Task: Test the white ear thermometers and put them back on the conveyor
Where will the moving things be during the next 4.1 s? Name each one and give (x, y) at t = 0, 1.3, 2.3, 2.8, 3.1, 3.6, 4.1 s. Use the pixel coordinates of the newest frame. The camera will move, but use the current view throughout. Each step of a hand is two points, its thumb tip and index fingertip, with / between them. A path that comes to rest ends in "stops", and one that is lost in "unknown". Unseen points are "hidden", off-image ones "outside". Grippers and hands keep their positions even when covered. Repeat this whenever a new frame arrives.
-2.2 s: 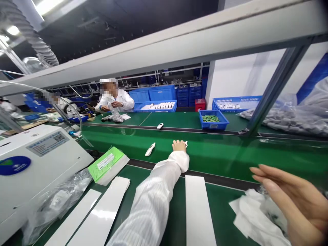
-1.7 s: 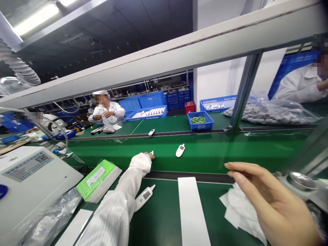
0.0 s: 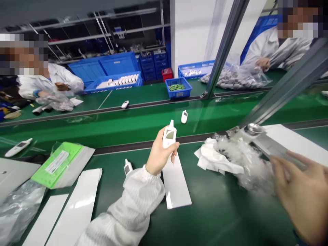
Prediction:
white ear thermometer: (170, 137) (172, 171) (176, 157) (179, 159) (179, 160) (179, 160) (181, 162)
left hand: (181, 143)/(172, 128) (182, 175)/(174, 161) (194, 169)/(183, 146) (197, 168)/(186, 146) (196, 168)/(186, 145) (195, 169)/(186, 145) (186, 158)/(186, 145)

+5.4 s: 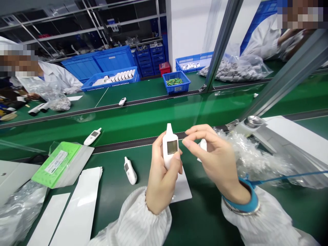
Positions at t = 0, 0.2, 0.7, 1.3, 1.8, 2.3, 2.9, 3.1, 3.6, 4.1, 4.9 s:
white ear thermometer: (171, 148) (172, 149) (172, 149) (172, 148) (173, 149) (178, 155) (179, 156) (179, 157) (180, 157) (180, 157) (187, 160)
left hand: (179, 149)/(170, 136) (180, 153)/(167, 135) (179, 153)/(166, 133) (180, 151)/(169, 135) (191, 165)/(177, 137) (194, 168)/(184, 139) (196, 169)/(186, 141) (196, 168)/(187, 141) (197, 168)/(187, 142) (198, 168)/(187, 143) (191, 151)/(193, 145)
right hand: (185, 141)/(186, 145) (181, 141)/(183, 145) (181, 142)/(182, 142) (182, 148)/(184, 151) (177, 160)/(180, 167) (178, 149)/(181, 155) (179, 149)/(182, 155) (180, 148)/(182, 155) (180, 148)/(182, 155) (179, 150)/(184, 153) (185, 139)/(180, 140)

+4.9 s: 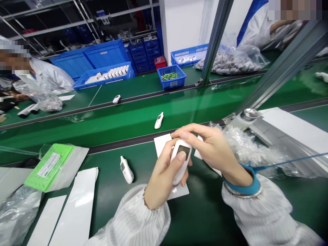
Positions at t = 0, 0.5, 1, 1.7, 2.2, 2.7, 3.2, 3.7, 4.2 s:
white ear thermometer: (181, 159) (160, 87) (176, 104) stops
white ear thermometer: (159, 121) (159, 121) (176, 115) (198, 113) (173, 130) (157, 141) (164, 163) stops
left hand: (185, 148)/(187, 142) (154, 98)/(151, 99) (177, 112)/(173, 112) (215, 121)/(192, 100) unknown
right hand: (178, 137)/(174, 138) (253, 100)/(244, 93) (266, 101)/(255, 99) (207, 114)/(208, 119) (223, 148)/(229, 155) (255, 148)/(255, 150) (178, 185)/(173, 186) (177, 184)/(173, 188) (176, 184)/(174, 189)

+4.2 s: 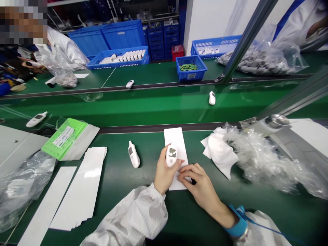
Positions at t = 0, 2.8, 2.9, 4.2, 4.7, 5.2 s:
white ear thermometer: (172, 155) (191, 145) (191, 145) (168, 79) (229, 87) (229, 87)
white ear thermometer: (36, 120) (36, 120) (36, 120) (36, 120) (36, 120) (103, 95)
right hand: (181, 176)/(178, 180) (199, 136)/(203, 141) (200, 134)/(206, 137) unknown

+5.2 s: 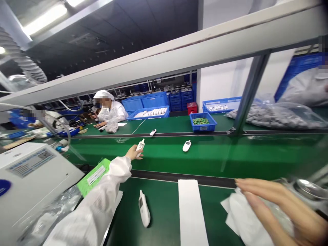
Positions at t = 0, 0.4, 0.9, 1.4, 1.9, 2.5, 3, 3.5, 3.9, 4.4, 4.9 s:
white ear thermometer: (140, 147) (224, 189) (236, 193) (227, 190) (215, 180) (193, 190) (176, 200) (172, 197) (180, 188) (193, 181) (193, 185)
white wiping cloth: (243, 217) (243, 217) (243, 217) (243, 217) (243, 217) (243, 217) (243, 217) (243, 217) (247, 218) outside (323, 199)
left hand: (148, 144)/(148, 143) (224, 196)/(207, 159) (243, 206)/(207, 164) (231, 202)/(203, 164) (221, 186)/(199, 158) (205, 199)/(190, 166) (190, 211)/(178, 182) (187, 210)/(177, 181) (193, 201)/(184, 175) (204, 192)/(194, 167) (206, 196)/(199, 179)

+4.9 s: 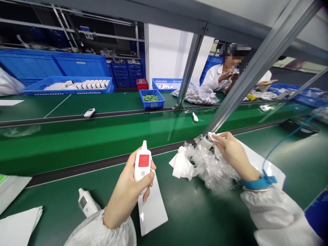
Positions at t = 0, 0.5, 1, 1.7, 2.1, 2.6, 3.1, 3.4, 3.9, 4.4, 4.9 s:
white ear thermometer: (143, 164) (146, 172) (147, 175) (147, 177) (147, 173) (132, 165) (127, 172) (130, 170) stops
white wiping cloth: (215, 142) (201, 138) (158, 185) (159, 173) (162, 171) (179, 173) (174, 167) stops
left hand: (156, 168)/(150, 155) (162, 183)/(151, 152) (160, 193)/(147, 153) (156, 191)/(152, 155) (157, 186)/(153, 159) (148, 172)/(138, 154) (140, 175)/(133, 167) (141, 173)/(132, 167) stops
right hand: (214, 140)/(211, 136) (208, 148)/(200, 141) (162, 186)/(144, 182) (161, 177)/(143, 175) (163, 171)/(150, 167) (175, 152)/(170, 152) (168, 174)/(165, 173) (149, 181)/(146, 177) (148, 176)/(145, 178) stops

